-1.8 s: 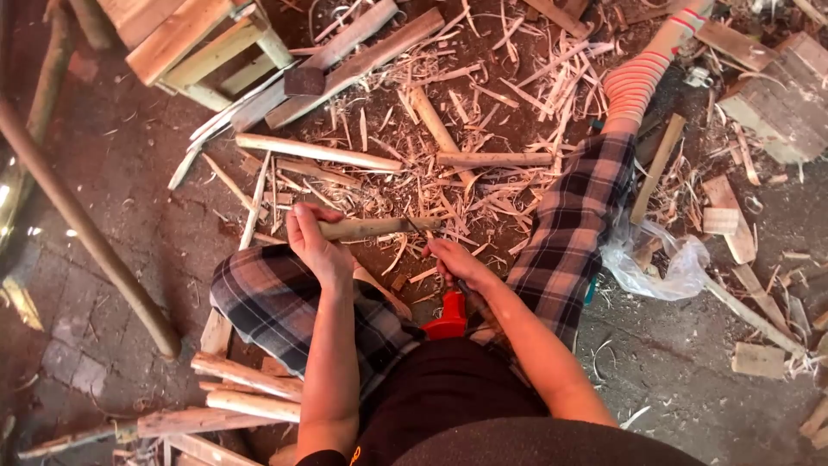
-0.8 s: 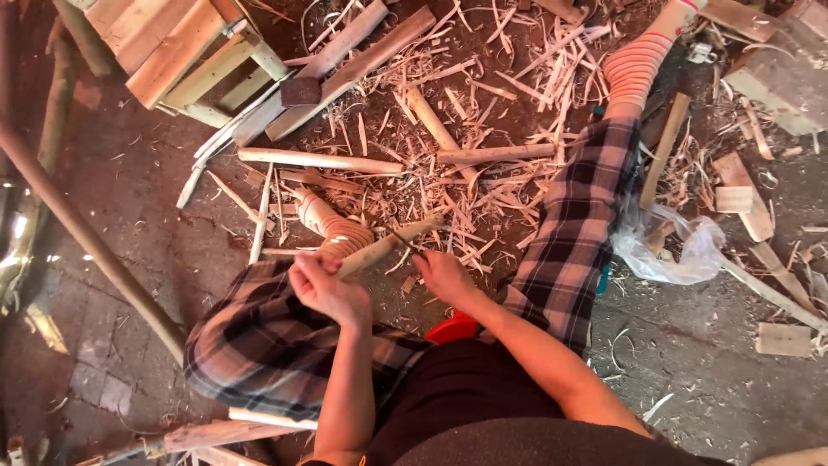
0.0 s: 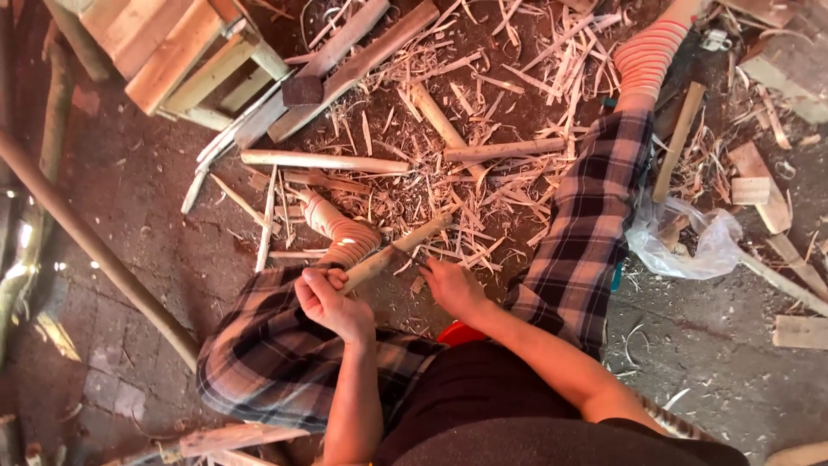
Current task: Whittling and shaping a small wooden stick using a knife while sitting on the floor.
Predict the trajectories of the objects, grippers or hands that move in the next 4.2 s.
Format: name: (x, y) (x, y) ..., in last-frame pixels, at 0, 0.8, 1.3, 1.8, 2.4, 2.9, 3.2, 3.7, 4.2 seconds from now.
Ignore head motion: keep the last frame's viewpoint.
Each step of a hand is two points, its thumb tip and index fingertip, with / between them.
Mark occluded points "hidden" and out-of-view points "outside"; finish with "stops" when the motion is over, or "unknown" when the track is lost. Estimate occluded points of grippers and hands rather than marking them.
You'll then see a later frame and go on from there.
dark curved-blade knife: (409, 255) (419, 246) (419, 246) (409, 253) (412, 245) (407, 247) (414, 241) stops
left hand: (304, 271)/(322, 277) (294, 266)/(314, 271) (297, 266)/(318, 271) (289, 266)/(310, 272) (293, 262)/(311, 268) (285, 265)/(304, 273) stops
right hand: (423, 272)/(429, 273) (433, 266)/(435, 261) (435, 262)/(439, 267) (430, 270)/(431, 268) (435, 266)/(433, 264) (432, 267)/(432, 268) (435, 263)/(435, 263) (439, 267)/(440, 268) (443, 258)/(439, 260)

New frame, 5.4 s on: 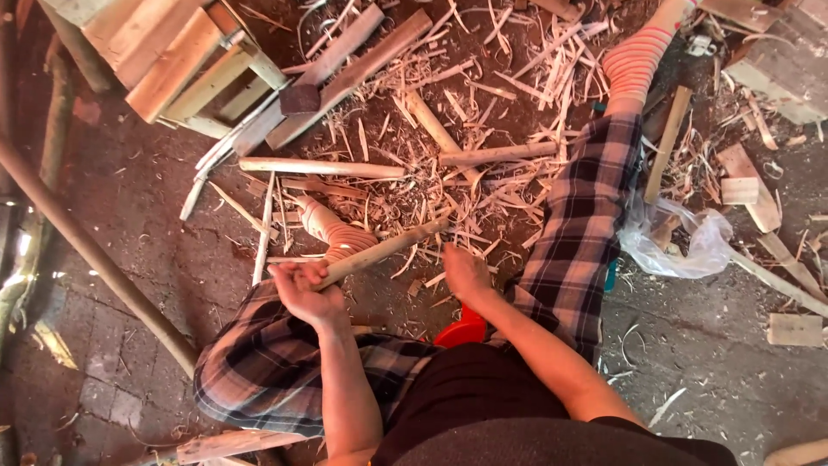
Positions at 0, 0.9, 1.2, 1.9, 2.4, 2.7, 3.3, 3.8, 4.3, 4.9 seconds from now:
peeled wooden stick: (380, 251) (392, 249) (390, 248) (389, 247) (386, 252) (387, 246) (385, 248) (383, 247) (387, 257) (389, 226)
dark curved-blade knife: (439, 238) (408, 252) (398, 258) (400, 252) (407, 251) (404, 254) (396, 253) (412, 243) (416, 245) (422, 227)
left hand: (267, 268)/(293, 268) (295, 258)/(323, 270) (287, 260)/(313, 273) (285, 261)/(310, 274) (283, 260)/(309, 275) (283, 258)/(310, 273) (278, 261)/(305, 277) (274, 262)/(302, 275) (280, 266)/(309, 283) (290, 222)/(319, 244)
right hand: (447, 255)/(449, 258) (429, 271)/(429, 266) (425, 277)/(427, 276) (423, 275)/(426, 269) (430, 269)/(425, 263) (427, 275)/(428, 272) (422, 278)/(424, 272) (434, 261)/(434, 263) (432, 271)/(436, 271) (438, 254)/(437, 250)

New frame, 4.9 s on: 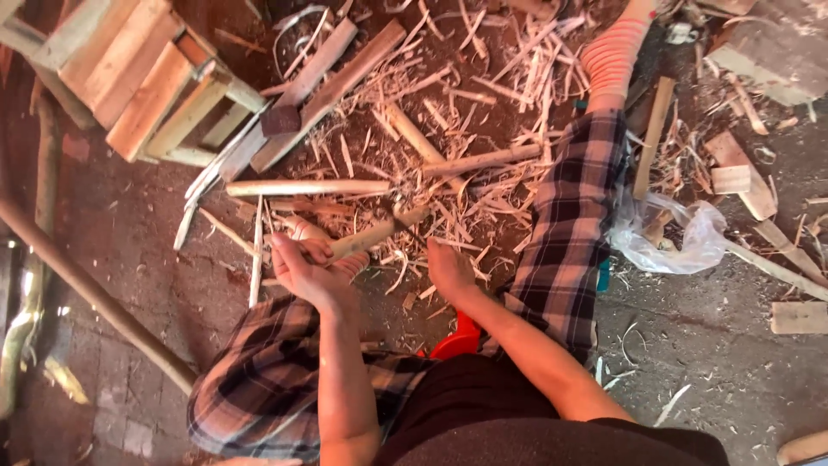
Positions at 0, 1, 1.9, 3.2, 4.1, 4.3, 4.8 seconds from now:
peeled wooden stick: (373, 234) (355, 241) (326, 267) (325, 257) (361, 248) (360, 251) (355, 247)
dark curved-blade knife: (413, 230) (416, 220) (422, 221) (457, 220) (385, 246) (386, 249) (380, 245)
left hand: (272, 238)/(302, 258) (215, 251)/(253, 265) (141, 306)/(185, 315) (164, 291)/(213, 289) (271, 255)/(306, 264) (272, 254)/(304, 264) (267, 252)/(297, 264)
right hand: (431, 256)/(429, 252) (441, 248)/(437, 248) (443, 244)/(444, 247) (459, 237)/(463, 242) (405, 266)/(409, 257) (401, 268)/(407, 266) (400, 267)/(407, 257)

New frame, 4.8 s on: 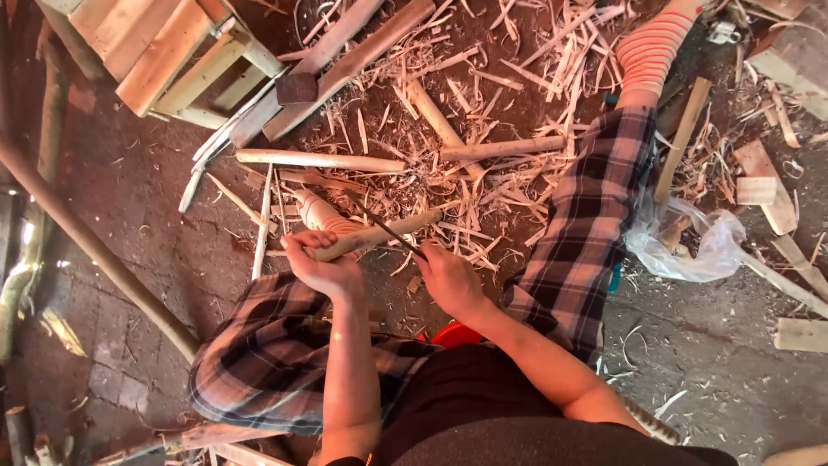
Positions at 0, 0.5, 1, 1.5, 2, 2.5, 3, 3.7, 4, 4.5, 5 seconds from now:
dark curved-blade knife: (396, 236) (412, 234) (407, 226) (389, 238) (428, 227) (418, 232) (385, 237) (379, 242) (403, 235) (394, 236) (393, 236)
left hand: (284, 235)/(313, 249) (287, 240)/(314, 253) (287, 238)/(315, 251) (281, 237)/(313, 248) (285, 240)/(314, 254) (283, 241)/(309, 255) (277, 241)/(304, 251) (285, 243)/(311, 255) (283, 243)/(310, 254) (284, 239)/(311, 249) (270, 247)/(301, 256)
right hand: (414, 259)/(421, 250) (420, 254)/(427, 249) (418, 248)/(425, 246) (410, 255)/(410, 256) (435, 247)/(441, 247) (424, 250)/(428, 242) (409, 258)/(409, 253) (406, 264)/(410, 263) (415, 251)/(419, 251) (413, 253)/(417, 252) (408, 252)/(415, 253)

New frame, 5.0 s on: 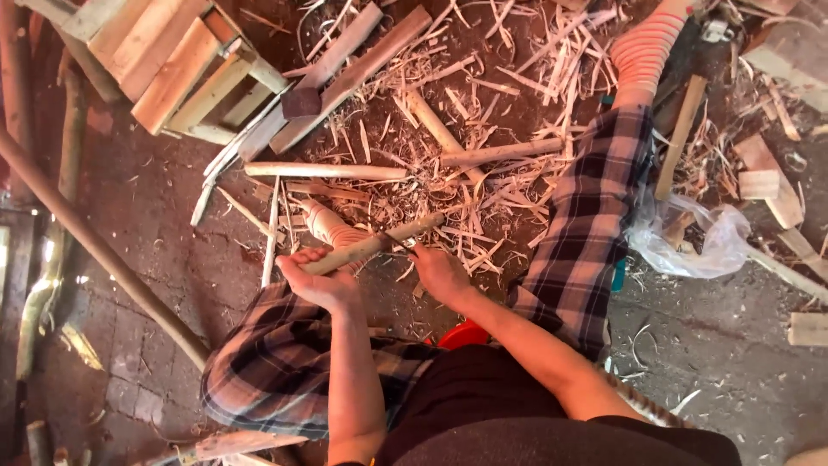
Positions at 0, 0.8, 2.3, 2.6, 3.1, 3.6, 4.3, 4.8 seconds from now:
dark curved-blade knife: (395, 241) (384, 251) (386, 246) (404, 242) (387, 252) (398, 241) (416, 236) (388, 247)
left hand: (272, 256)/(302, 264) (279, 255)/(308, 261) (293, 256)/(316, 269) stops
right hand: (410, 256)/(417, 258) (411, 268)/(412, 268) (411, 265)/(415, 267) (419, 259)/(425, 262) (413, 286)/(417, 270) (420, 262)/(421, 260) (432, 250)/(434, 245) (414, 269)/(421, 271)

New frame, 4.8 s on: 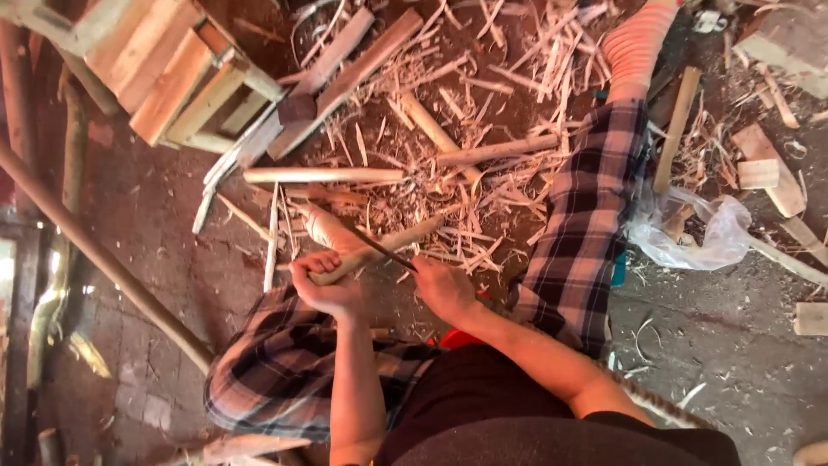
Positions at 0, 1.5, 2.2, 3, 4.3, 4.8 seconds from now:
dark curved-blade knife: (386, 251) (414, 250) (395, 257) (421, 234) (418, 250) (407, 254)
left hand: (291, 263)/(316, 273) (292, 263)/(320, 277) (316, 251)/(342, 266) (304, 252)/(331, 265) (309, 261)/(338, 277) (307, 264)/(333, 276)
right hand: (411, 272)/(419, 274) (432, 266)/(433, 259) (425, 284)/(425, 272) (441, 257)/(443, 256) (435, 264)/(435, 266) (431, 274)/(432, 271)

